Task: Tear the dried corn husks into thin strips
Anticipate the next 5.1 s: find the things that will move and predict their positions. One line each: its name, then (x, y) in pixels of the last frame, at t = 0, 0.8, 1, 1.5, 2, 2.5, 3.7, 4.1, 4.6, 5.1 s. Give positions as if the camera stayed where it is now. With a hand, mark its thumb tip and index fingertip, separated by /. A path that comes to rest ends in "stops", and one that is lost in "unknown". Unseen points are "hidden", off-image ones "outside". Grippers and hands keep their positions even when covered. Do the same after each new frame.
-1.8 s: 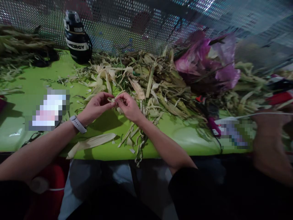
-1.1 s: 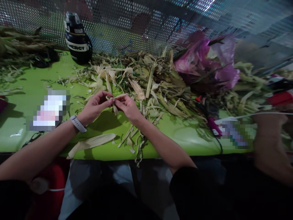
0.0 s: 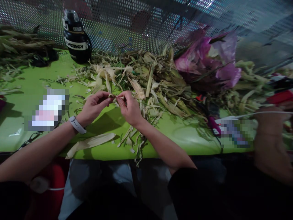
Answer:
left hand: (114, 101)/(113, 98) (113, 101)/(109, 97) (111, 99)/(107, 96) (113, 101)/(109, 98) (113, 102)/(109, 98) (116, 104)/(111, 100) (115, 104)/(109, 98) (116, 105)/(108, 100) (116, 106)/(111, 103) (113, 108)/(115, 106)
right hand: (117, 97)/(118, 99) (116, 95)/(119, 96) (114, 100)/(116, 96) (115, 98)/(116, 94) (114, 99)/(118, 94) (115, 99)/(121, 92) (115, 100)/(119, 98) (115, 101)/(114, 100) (117, 101)/(120, 96) (116, 102)/(117, 103)

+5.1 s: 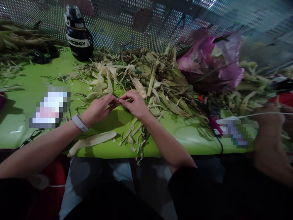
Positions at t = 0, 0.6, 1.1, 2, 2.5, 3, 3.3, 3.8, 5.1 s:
small knotted corn husk piece: (117, 100) (120, 104) (120, 103) (118, 107) (120, 107) (115, 98) (112, 93) (110, 94) (114, 107)
left hand: (114, 107)/(116, 104) (114, 110)/(119, 111) (120, 109)/(119, 102) (121, 110)/(120, 108) (122, 111)/(120, 113) (118, 105)/(115, 99) (115, 99)/(110, 94) (115, 98)/(111, 96) (118, 113)/(119, 101)
right hand: (118, 101)/(119, 102) (117, 100)/(120, 102) (120, 95)/(121, 97) (117, 99)/(125, 106) (121, 95)/(126, 102) (118, 96)/(125, 105) (122, 94)/(126, 103) (111, 103)/(113, 106) (114, 105)/(117, 106)

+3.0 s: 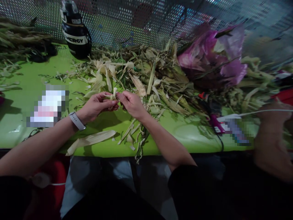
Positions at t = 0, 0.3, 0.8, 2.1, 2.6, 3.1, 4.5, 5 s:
small knotted corn husk piece: (114, 96) (110, 91) (107, 93) (112, 105) (116, 108) (117, 102) (114, 100) (114, 103)
left hand: (116, 103)/(113, 98) (113, 97)/(108, 93) (113, 96)/(109, 94) (117, 112)/(117, 99) (119, 107)/(118, 108) (118, 105)/(117, 106) (115, 98)/(116, 99) (117, 102)/(113, 103)
right hand: (116, 94)/(124, 103) (120, 92)/(124, 102) (109, 102)/(112, 105) (112, 104)/(116, 105) (114, 99)/(115, 101) (122, 89)/(123, 98) (119, 93)/(126, 104) (118, 93)/(125, 103)

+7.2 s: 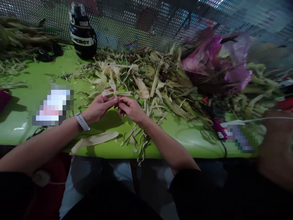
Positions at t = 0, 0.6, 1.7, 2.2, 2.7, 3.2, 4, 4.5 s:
small knotted corn husk piece: (114, 94) (112, 93) (119, 106) (121, 108) (122, 110) (123, 104) (116, 93) (122, 98)
left hand: (119, 97)/(120, 93) (116, 98)/(118, 92) (123, 105)/(118, 109) (126, 109)/(121, 115) (127, 109)/(122, 114) (123, 101)/(123, 106) (119, 95)/(114, 99) (120, 98)/(120, 103)
right hand: (114, 102)/(117, 108) (115, 103)/(122, 111) (123, 94)/(128, 104) (121, 99)/(116, 101) (123, 94)/(119, 100) (126, 91)/(130, 104) (117, 99)/(121, 107) (126, 89)/(127, 103)

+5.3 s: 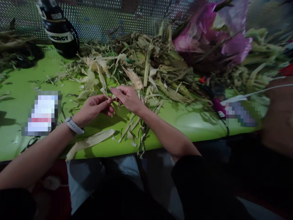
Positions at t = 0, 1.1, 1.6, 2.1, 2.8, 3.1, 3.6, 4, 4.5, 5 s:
small knotted corn husk piece: (111, 99) (107, 90) (108, 89) (108, 92) (108, 93) (109, 93) (112, 96) (105, 90) (107, 92) (106, 94)
left hand: (114, 101)/(112, 105) (104, 92)/(103, 93) (100, 90)/(94, 85) (108, 98)/(106, 101) (103, 95)/(103, 95) (108, 97)/(107, 101) (115, 103)/(109, 109) (109, 95)/(107, 99) (110, 97)/(106, 93) (109, 96)/(106, 94)
right hand: (111, 87)/(117, 99) (108, 92)/(110, 95) (110, 91)/(112, 92) (109, 95)/(111, 95) (111, 94)/(111, 97) (111, 95)/(111, 94) (110, 92)/(110, 94) (121, 80)/(117, 80) (110, 93)/(108, 96) (110, 96)/(110, 97)

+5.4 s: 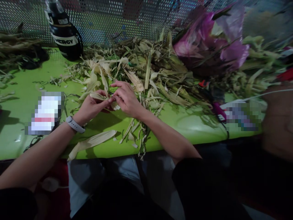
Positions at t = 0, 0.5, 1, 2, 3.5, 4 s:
small knotted corn husk piece: (108, 99) (107, 100) (110, 101) (113, 106) (111, 93) (105, 90)
left hand: (114, 101)/(108, 99) (115, 104)/(111, 102) (115, 106)/(112, 104) (117, 111)/(113, 106) (111, 99)/(110, 101) (106, 93)/(104, 97)
right hand: (113, 97)/(112, 99) (114, 96)/(115, 99) (114, 94)/(115, 93) (109, 95)/(113, 97) (114, 91)/(115, 95) (110, 96)/(113, 98)

